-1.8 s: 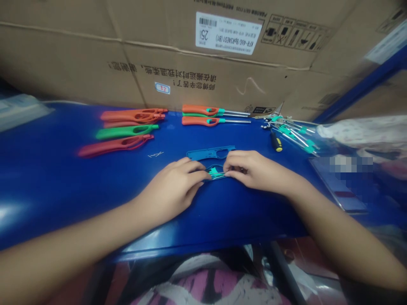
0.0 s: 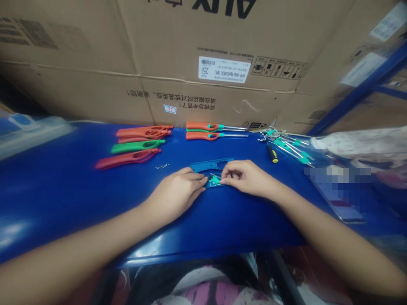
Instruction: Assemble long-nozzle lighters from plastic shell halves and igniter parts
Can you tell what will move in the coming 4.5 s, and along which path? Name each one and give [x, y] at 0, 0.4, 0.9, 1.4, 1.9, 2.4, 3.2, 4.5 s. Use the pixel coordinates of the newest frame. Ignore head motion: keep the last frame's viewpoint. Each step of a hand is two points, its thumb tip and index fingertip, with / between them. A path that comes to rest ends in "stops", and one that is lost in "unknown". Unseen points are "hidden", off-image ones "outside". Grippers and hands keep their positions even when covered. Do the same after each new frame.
right hand: [221, 181]/[224, 182] [220, 182]/[225, 183] [219, 182]/[224, 183] [218, 182]/[224, 182] [220, 180]/[224, 182] [268, 140]/[261, 137] [262, 147]/[260, 143] [277, 138]/[275, 131]

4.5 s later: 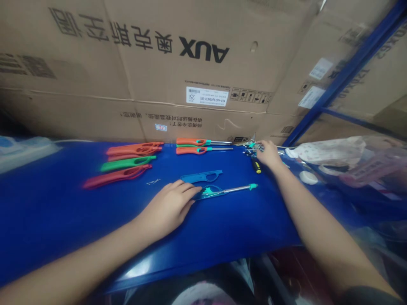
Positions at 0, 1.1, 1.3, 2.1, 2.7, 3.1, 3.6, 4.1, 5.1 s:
small clear and white lighter part: hidden [205, 179] [201, 189] [194, 181] [197, 186] [197, 186] [198, 187] stops
left hand: [192, 199]/[202, 190] [200, 193]/[200, 170] [200, 193]/[205, 190] [192, 185]/[193, 184] [197, 188]/[199, 188] [197, 187]/[199, 189] [198, 188]/[200, 188] [198, 189]/[201, 188] [199, 191]/[203, 190]
right hand: [258, 150]/[255, 143] [204, 182]/[204, 179] [200, 196]/[200, 186] [208, 195]/[209, 195] [202, 188]/[206, 188] [202, 186]/[206, 189] [202, 187]/[206, 190] stops

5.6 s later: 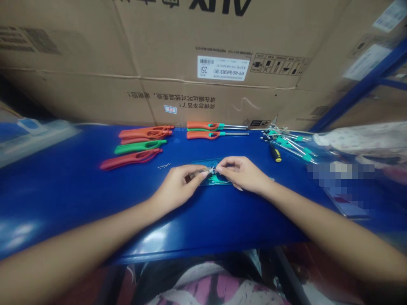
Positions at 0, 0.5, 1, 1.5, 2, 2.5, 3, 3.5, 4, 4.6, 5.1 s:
small clear and white lighter part: [209, 171] [210, 172] [209, 172] [209, 171] [209, 171] [209, 171] [209, 173] [202, 177] stops
left hand: [209, 174]/[211, 172] [210, 176]/[212, 174] [209, 175]/[211, 172] [209, 175]/[212, 173] [210, 175]/[212, 173] [209, 175]/[211, 173] [209, 176]/[213, 175] [204, 178]/[207, 173] [202, 181]/[202, 179] stops
right hand: [213, 170]/[217, 173] [213, 171]/[215, 175] [213, 168]/[217, 173] [212, 171]/[215, 174] [212, 171]/[214, 173] [213, 169]/[215, 173] [212, 173]/[214, 175] [220, 185]/[211, 172] [220, 186]/[211, 175] [221, 187]/[212, 175] [222, 184]/[222, 182]

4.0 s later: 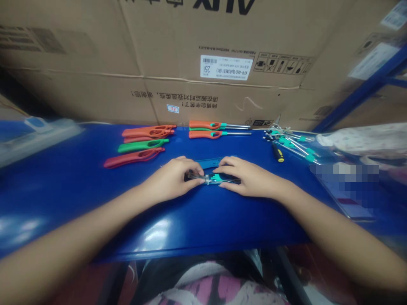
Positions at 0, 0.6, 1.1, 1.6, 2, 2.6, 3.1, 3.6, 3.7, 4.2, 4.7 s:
left hand: [204, 180]/[204, 178] [201, 183]/[205, 180] [202, 183]/[205, 180] [201, 183]/[204, 180] [202, 183]/[204, 180] [203, 180]/[203, 181] [204, 182]/[203, 184] [204, 182]/[205, 177] [205, 182]/[207, 175] [209, 186]/[219, 184] [208, 184]/[218, 184]
right hand: [221, 185]/[213, 175] [223, 186]/[214, 175] [223, 184]/[224, 181] [227, 182]/[224, 182] [228, 180]/[226, 181] [225, 179]/[226, 183] [221, 180]/[225, 180] [228, 173]/[227, 175] [233, 175]/[231, 176] [234, 179]/[232, 182] [231, 180]/[231, 184]

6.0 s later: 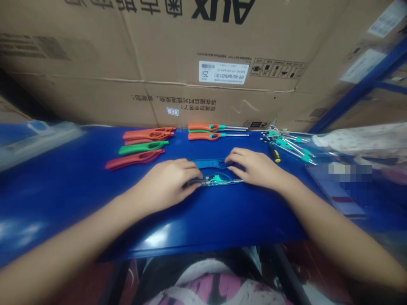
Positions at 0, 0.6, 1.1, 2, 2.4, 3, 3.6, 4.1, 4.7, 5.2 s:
blue lighter body with green trigger and metal nozzle: [215, 180] [214, 181] [214, 181] [211, 182] [211, 182] [211, 181] [210, 180] [210, 176] [211, 167] [209, 175]
blue plastic shell half: [212, 164] [211, 159] [209, 172] [208, 178] [209, 179] [209, 179] [209, 178] [208, 174] [210, 166] [208, 173]
left hand: [200, 182]/[201, 181] [198, 171]/[205, 157] [203, 180]/[206, 166] [198, 188]/[204, 177] [198, 188]/[205, 179] [199, 187]/[204, 177] [197, 186]/[200, 178] [199, 179]/[200, 173] [196, 173]/[197, 169] [200, 180]/[201, 175]
right hand: [231, 168]/[227, 165] [226, 156]/[228, 157] [223, 176]/[218, 165] [221, 184]/[216, 174] [220, 185]/[216, 175] [219, 185]/[215, 175] [216, 184]/[211, 172] [221, 178]/[219, 176] [226, 169]/[226, 166] [219, 179]/[215, 173]

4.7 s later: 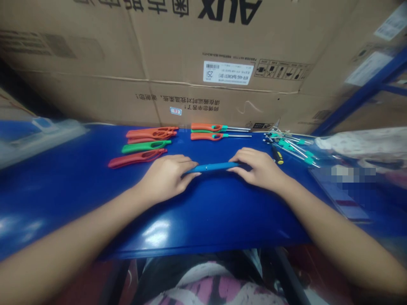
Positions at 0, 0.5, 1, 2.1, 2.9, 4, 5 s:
blue lighter body with green trigger and metal nozzle: [214, 168] [212, 175] [216, 172] [216, 177] [215, 167] [206, 156] [211, 165]
blue plastic shell half: [213, 166] [211, 174] [215, 170] [214, 175] [214, 166] [203, 155] [209, 165]
left hand: [199, 173]/[199, 169] [203, 180]/[204, 175] [205, 180]/[208, 168] [207, 185]/[212, 174] [202, 172]/[205, 164] [195, 166]/[201, 157] [199, 174]/[205, 162]
right hand: [230, 169]/[230, 167] [222, 180]/[218, 173] [229, 174]/[230, 171] [224, 181]/[218, 175] [231, 171]/[225, 163] [251, 149]/[246, 145] [236, 166]/[231, 165]

